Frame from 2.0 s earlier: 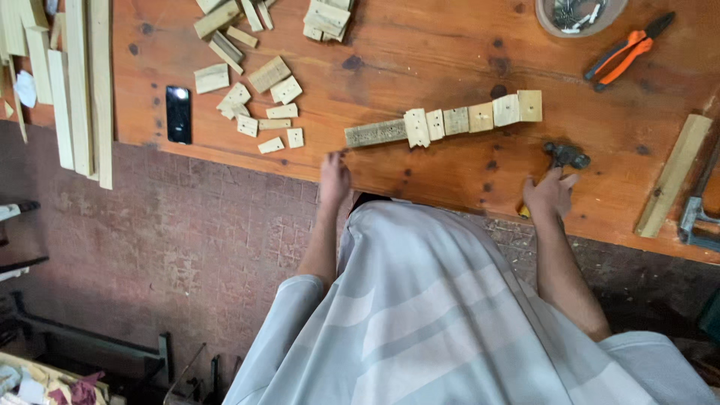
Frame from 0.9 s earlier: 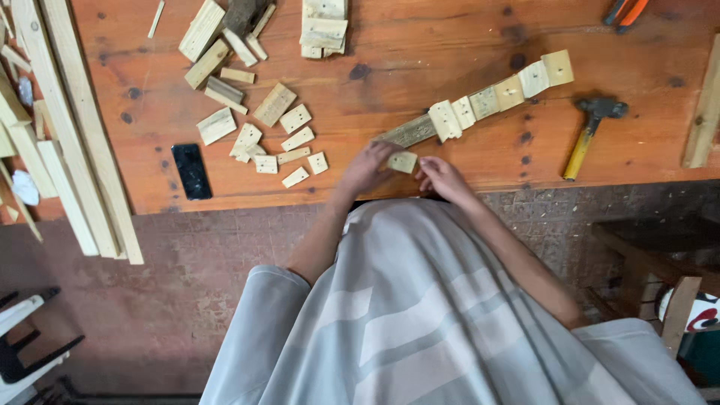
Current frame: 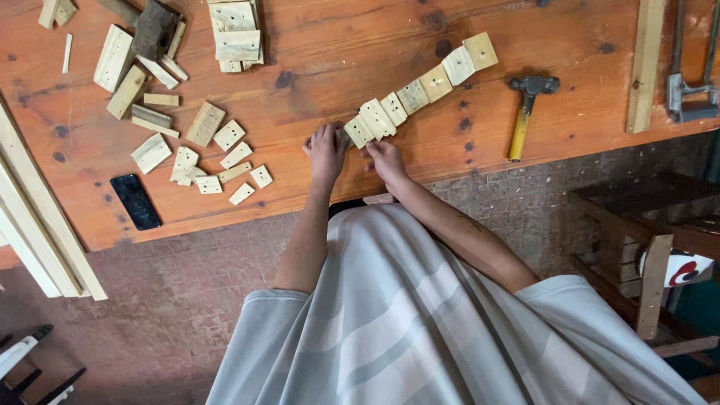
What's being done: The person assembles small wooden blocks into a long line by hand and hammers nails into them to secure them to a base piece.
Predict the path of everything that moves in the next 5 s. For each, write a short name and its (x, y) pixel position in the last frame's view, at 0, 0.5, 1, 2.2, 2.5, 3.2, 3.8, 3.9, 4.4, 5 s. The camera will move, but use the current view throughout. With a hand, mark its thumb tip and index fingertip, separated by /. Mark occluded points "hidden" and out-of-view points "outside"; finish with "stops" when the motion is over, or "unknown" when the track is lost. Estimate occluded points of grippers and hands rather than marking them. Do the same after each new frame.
right hand: (367, 142)/(366, 144) (429, 119)/(427, 124) outside outside outside (371, 137)/(373, 137) (361, 131)/(364, 130) (361, 132)/(364, 132) stops

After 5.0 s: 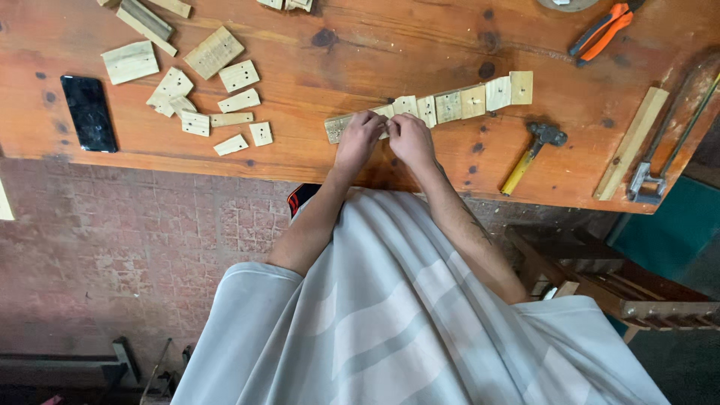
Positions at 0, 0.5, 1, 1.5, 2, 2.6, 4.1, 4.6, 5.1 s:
hammer with yellow handle: (530, 155) (530, 155) (539, 151) (428, 153) (416, 149) (424, 149) (440, 152) (425, 136) (539, 163)
left hand: (385, 128)/(386, 122) (388, 125)/(389, 124) (391, 123)/(390, 120) (390, 124)/(390, 122) (384, 126)/(387, 119) (366, 128)/(351, 103) (376, 130)/(376, 112) (365, 135)/(364, 110) (385, 129)/(387, 120)
right hand: (389, 122)/(390, 128) (466, 130)/(473, 136) (524, 154)/(530, 161) (425, 161)/(435, 167) (413, 159)/(425, 166) (419, 160)/(430, 169) (435, 163)/(443, 168) (421, 153)/(430, 152) (522, 167)/(523, 177)

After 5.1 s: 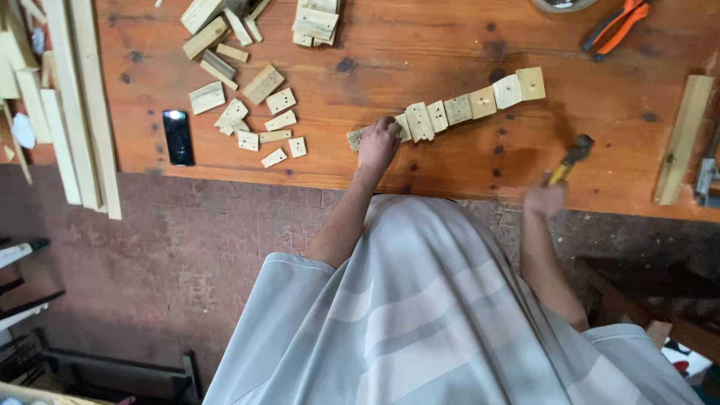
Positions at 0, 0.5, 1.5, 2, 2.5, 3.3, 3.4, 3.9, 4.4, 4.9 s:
hammer with yellow handle: (565, 166) (563, 152) (550, 157) stops
longer wooden block with holes and jagged end: (232, 115) (232, 115) (219, 112) (226, 104) (352, 124) (380, 131) (381, 130) (382, 126) (390, 115) (388, 117)
left hand: (398, 140)/(399, 131) (376, 189)/(375, 177) (241, 121)/(215, 111) (241, 109)/(220, 98) (355, 122)/(343, 120) (374, 127)/(364, 112) (368, 127)/(360, 110) (380, 134)/(364, 113) stops
right hand: (545, 171)/(549, 183) (547, 163)/(557, 169) (498, 184)/(514, 180) (466, 186)/(477, 180) (448, 172)/(455, 168) (432, 171)/(437, 164) (434, 169)/(439, 162) (528, 66)/(537, 59) outside outside

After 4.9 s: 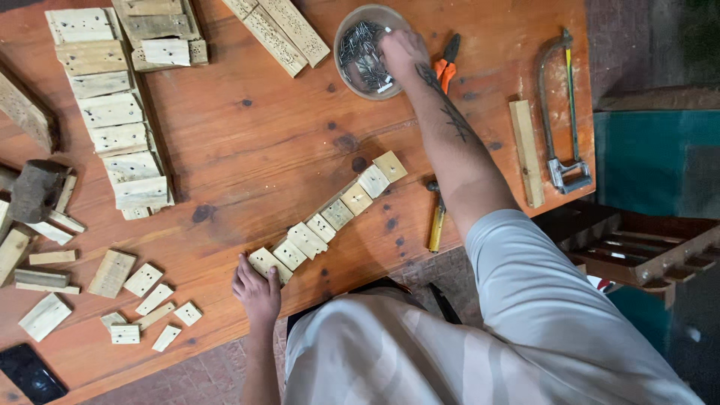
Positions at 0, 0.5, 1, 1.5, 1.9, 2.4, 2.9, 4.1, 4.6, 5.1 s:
small metal nail: hidden hidden (295, 274) (270, 273) (270, 273) hidden hidden hidden hidden hidden
small metal nail: hidden hidden hidden hidden hidden hidden hidden (283, 270) (267, 270) (266, 271)
right hand: (386, 56)/(388, 55) (369, 65)/(366, 67) (298, 275)/(294, 268) (278, 272)/(271, 271) (281, 271)/(274, 270) (365, 129)/(365, 129) (393, 56)/(387, 58) (288, 266)/(284, 261) (276, 269)/(270, 268) (272, 269)/(269, 268)

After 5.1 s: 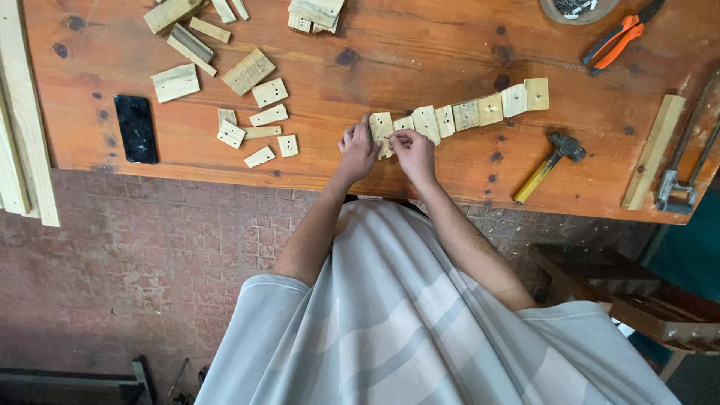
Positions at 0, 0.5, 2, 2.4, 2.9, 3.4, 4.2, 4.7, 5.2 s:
hammer with yellow handle: (548, 165) (548, 165) (548, 165) (548, 165) (555, 169) (461, 165) (412, 156) stops
left hand: (379, 142)/(366, 111) (380, 144)/(366, 113) (383, 142)/(386, 139) (384, 138)/(385, 135) (383, 138)/(384, 135) (383, 140)/(385, 136) (382, 143)/(383, 140) (383, 141)/(384, 137) (373, 149)/(361, 119)
right hand: (392, 138)/(390, 136) (388, 139)/(387, 137) (391, 143)/(391, 144) (511, 169)/(548, 176) (536, 170)/(531, 186) (446, 171)/(456, 180) (410, 169)/(420, 162) stops

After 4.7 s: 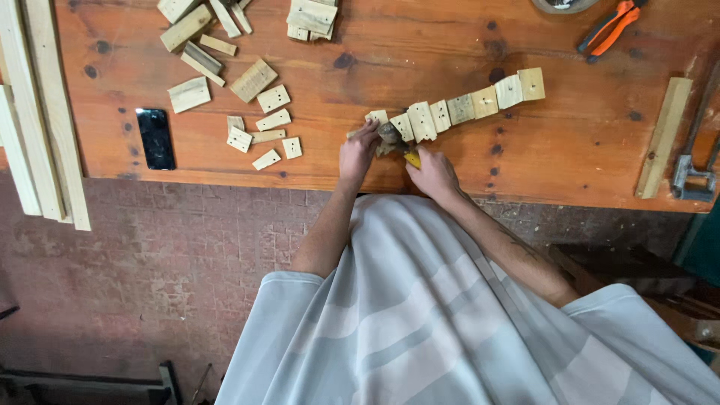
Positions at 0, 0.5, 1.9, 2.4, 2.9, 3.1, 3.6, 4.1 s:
hammer with yellow handle: (407, 152) (406, 151) (462, 148) (400, 143) (542, 153) (559, 155) (541, 145) (533, 153)
left hand: (380, 138)/(381, 135) (371, 147)/(358, 119) (370, 148)/(363, 125) (373, 146)/(365, 126) (383, 147)/(382, 130) (384, 147)/(382, 131) (386, 150)/(389, 134) (390, 152)/(393, 136)
right hand: (407, 163)/(416, 155) (406, 161)/(414, 156) (451, 161)/(460, 162) (403, 154)/(412, 152) (522, 152)/(529, 165) (540, 158)/(550, 167) (520, 153)/(533, 156) (509, 162)/(528, 159)

